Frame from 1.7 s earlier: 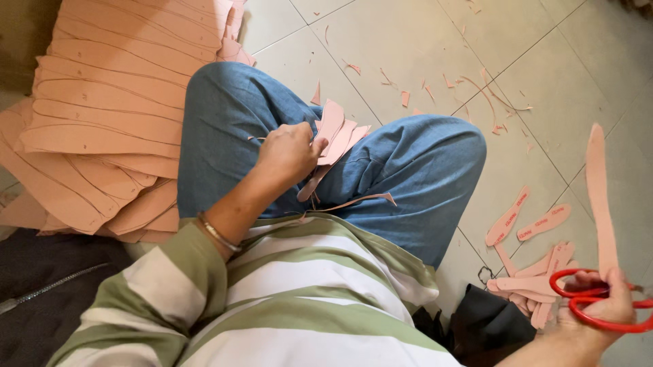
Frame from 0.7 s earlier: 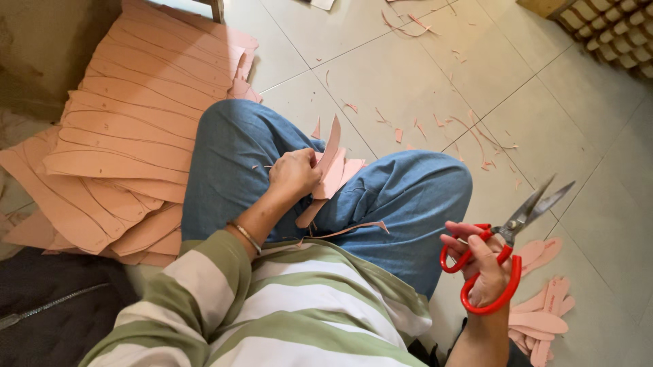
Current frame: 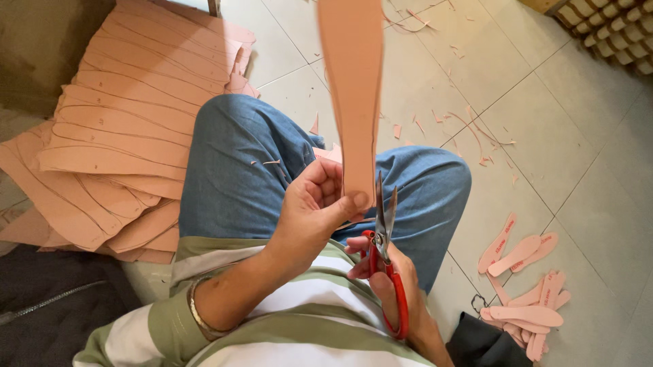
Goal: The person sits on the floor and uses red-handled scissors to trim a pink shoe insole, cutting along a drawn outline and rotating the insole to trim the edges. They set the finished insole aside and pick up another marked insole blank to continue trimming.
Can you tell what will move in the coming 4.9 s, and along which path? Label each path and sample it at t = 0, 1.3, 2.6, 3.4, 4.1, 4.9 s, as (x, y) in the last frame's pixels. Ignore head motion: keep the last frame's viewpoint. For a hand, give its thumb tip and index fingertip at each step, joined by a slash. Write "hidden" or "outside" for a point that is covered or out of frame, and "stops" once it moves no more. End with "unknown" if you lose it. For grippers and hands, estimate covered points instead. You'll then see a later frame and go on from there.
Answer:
red-handled scissors: (382, 241) (376, 252) (380, 256) (373, 263) (375, 270) (384, 276)
pink insole blank with drawn outline: (354, 97) (340, 126) (332, 134) (333, 137) (336, 142) (342, 147)
left hand: (363, 194)/(355, 181) (368, 209)/(346, 202) (350, 198)/(339, 217) (348, 190)/(346, 199) (353, 198)/(361, 203) (355, 195)/(361, 208)
right hand: (382, 274)/(358, 239) (375, 285)/(348, 257) (400, 291)/(359, 280) (391, 296)/(358, 284) (392, 288)/(354, 279) (397, 284)/(361, 289)

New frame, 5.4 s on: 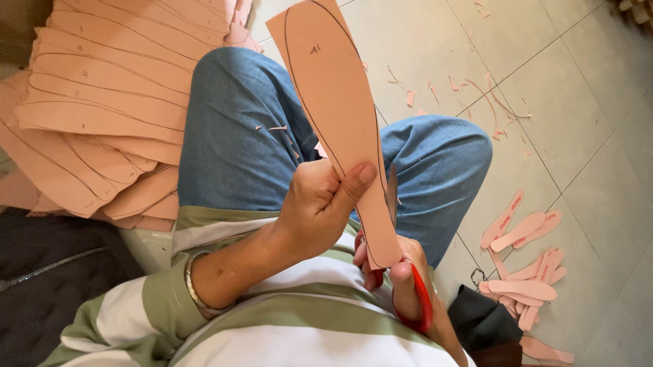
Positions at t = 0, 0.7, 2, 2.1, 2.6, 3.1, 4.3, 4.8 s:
red-handled scissors: (400, 250) (399, 248) (399, 239) (401, 241) (402, 242) (405, 252) (409, 267) (404, 265)
pink insole blank with drawn outline: (349, 133) (363, 154) (342, 165) (342, 168) (338, 165) (345, 176) (353, 193) (363, 203)
left hand: (368, 170)/(372, 198) (376, 188)/(378, 214) (350, 152)/(365, 178) (350, 156)/(360, 183) (349, 164)/(356, 189) (354, 177)/(353, 211) (366, 199)/(371, 223) (373, 209)/(371, 234)
right hand: (411, 268)/(363, 264) (420, 258)/(360, 254) (440, 292)/(372, 255) (412, 301)/(361, 251) (379, 293)/(364, 271) (377, 297)/(367, 282) (368, 280)/(373, 280) (366, 262)/(365, 265)

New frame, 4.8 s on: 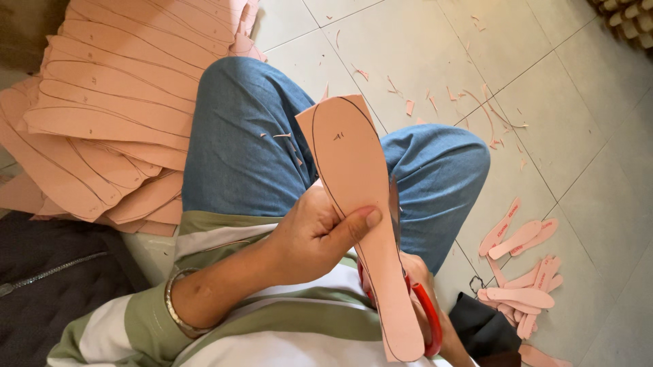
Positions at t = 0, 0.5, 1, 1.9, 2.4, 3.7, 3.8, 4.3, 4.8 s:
red-handled scissors: (405, 271) (403, 241) (402, 268) (402, 267) (402, 265) (403, 251) (400, 249) (406, 238) (410, 231)
pink insole blank with drawn outline: (367, 209) (372, 213) (367, 211) (373, 238) (374, 250) (373, 260) (371, 259) (375, 266) (375, 272)
left hand: (377, 215)/(375, 240) (383, 217)/(385, 243) (373, 193)/(378, 218) (378, 210)/(383, 217) (381, 223)/(382, 234) (384, 206)/(379, 226) (384, 205)/(379, 226) (387, 217)/(384, 235) (391, 225)/(385, 242)
right hand: (368, 268)/(366, 272) (371, 264)/(363, 265) (366, 270)/(365, 271) (379, 271)/(377, 278) (378, 268)/(383, 275) (379, 255)/(382, 258) (377, 255)/(382, 259) (383, 249)/(390, 247) (398, 254)/(399, 246)

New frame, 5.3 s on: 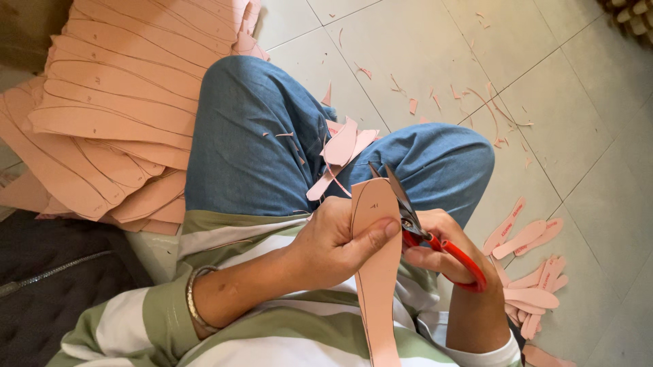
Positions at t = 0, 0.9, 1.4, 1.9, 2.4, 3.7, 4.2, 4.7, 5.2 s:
red-handled scissors: (412, 224) (451, 163) (519, 162) (455, 193) (389, 219) (390, 223) (396, 230) (389, 227) (387, 230)
pink insole blank with drawn outline: (377, 273) (381, 269) (349, 160) (304, 102) (276, 101) (274, 102) (298, 99) (322, 100) (332, 99)
left hand: (394, 229)/(389, 245) (398, 248)/(405, 217) (348, 149)/(381, 170) (366, 173)/(375, 167) (380, 185)/(378, 181) (372, 192)/(372, 178) (371, 196)/(370, 182) (374, 203)/(368, 190) (375, 216)/(369, 199)
right hand: (412, 257)/(408, 246) (440, 198)/(413, 190) (451, 183)/(453, 182) (422, 225)/(400, 195) (384, 267)/(359, 219) (398, 262)/(367, 238) (411, 266)/(380, 257) (406, 264)/(372, 255) (405, 262)/(366, 242)

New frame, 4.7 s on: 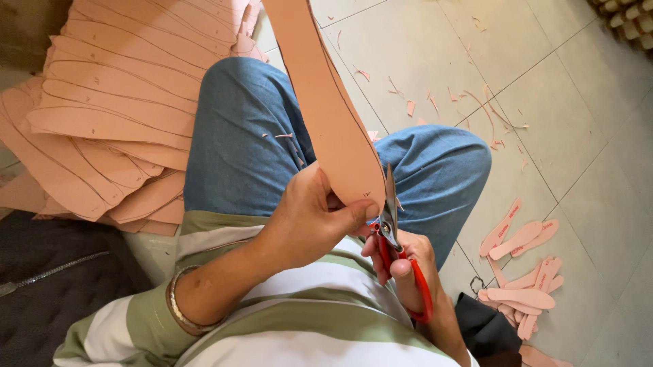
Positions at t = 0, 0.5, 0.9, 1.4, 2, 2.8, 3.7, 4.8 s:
red-handled scissors: (388, 228) (386, 231) (384, 232) (385, 239) (392, 246) (397, 256) (401, 257) (410, 264)
pink insole blank with drawn outline: (321, 102) (332, 101) (337, 103) (345, 111) (346, 114) (343, 126) (356, 148) (359, 185)
left hand: (373, 205)/(367, 191) (374, 217)/(368, 200) (369, 195)/(371, 185) (371, 198)/(376, 189) (377, 211)/(379, 200) (361, 188)/(374, 191) (369, 198)/(377, 209) (369, 194)/(372, 221)
right hand: (405, 265)/(371, 256) (403, 263)/(364, 243) (402, 265)/(366, 252) (397, 264)/(368, 262) (398, 262)/(371, 261) (397, 265)/(374, 273) (374, 258)/(376, 266) (380, 271)/(385, 268)

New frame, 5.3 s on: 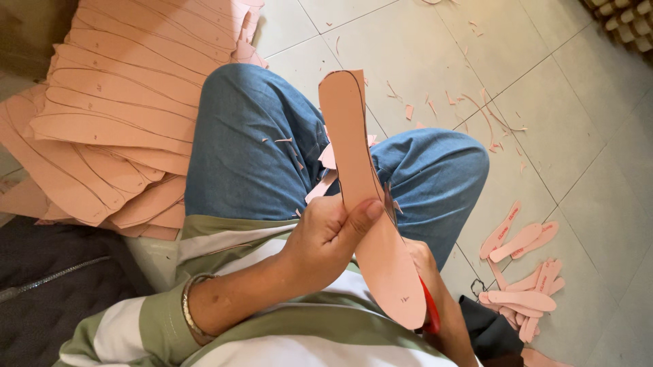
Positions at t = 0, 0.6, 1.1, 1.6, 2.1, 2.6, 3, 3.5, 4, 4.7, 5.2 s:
red-handled scissors: (416, 275) (419, 274) (426, 281) (426, 279) (398, 233) (409, 255) (397, 215) (395, 227) (391, 238) (382, 243) (381, 244)
pink insole blank with drawn outline: (363, 201) (365, 215) (368, 212) (377, 226) (379, 235) (384, 248) (383, 253) (383, 255) (377, 266) (364, 267) (363, 269)
left hand: (374, 207)/(381, 222) (368, 197)/(374, 216) (365, 196)/(376, 207) (376, 208)/(374, 222) (377, 211)/(374, 226) (382, 219)/(383, 229) (383, 217)/(388, 234) (382, 221)/(373, 241) (362, 173)/(360, 202) (354, 176)/(353, 200) (355, 177)/(352, 204)
right hand: (380, 266)/(385, 266) (383, 280)/(392, 276) (392, 276)/(391, 275) (381, 281)/(387, 279) (377, 283)/(376, 278) (381, 261)/(379, 254) (423, 242)/(372, 238) (415, 247)/(366, 247) (412, 256)/(364, 255) (394, 254)/(362, 257) (393, 256)/(364, 261)

